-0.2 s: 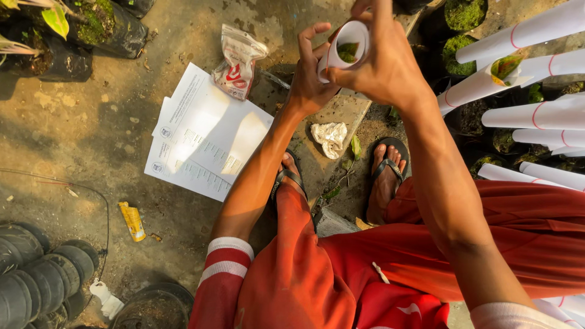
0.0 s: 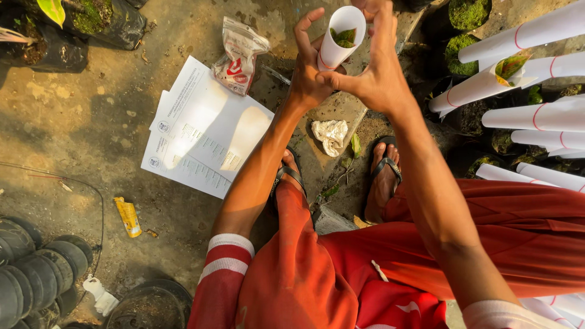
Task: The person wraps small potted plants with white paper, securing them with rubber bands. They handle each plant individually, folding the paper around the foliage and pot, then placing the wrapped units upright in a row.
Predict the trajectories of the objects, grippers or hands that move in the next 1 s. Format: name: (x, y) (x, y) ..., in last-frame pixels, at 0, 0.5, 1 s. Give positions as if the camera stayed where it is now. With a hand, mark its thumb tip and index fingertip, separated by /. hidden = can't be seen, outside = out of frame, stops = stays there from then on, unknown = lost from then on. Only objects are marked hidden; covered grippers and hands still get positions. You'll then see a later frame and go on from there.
paper-wrapped potted plant: (341, 39) (343, 47) (321, 64)
left hand: (347, 60)/(319, 13) (343, 75)/(320, 35) (326, 76)/(311, 50)
right hand: (323, 76)/(362, 8) (312, 84)/(327, 54) (315, 72)/(337, 37)

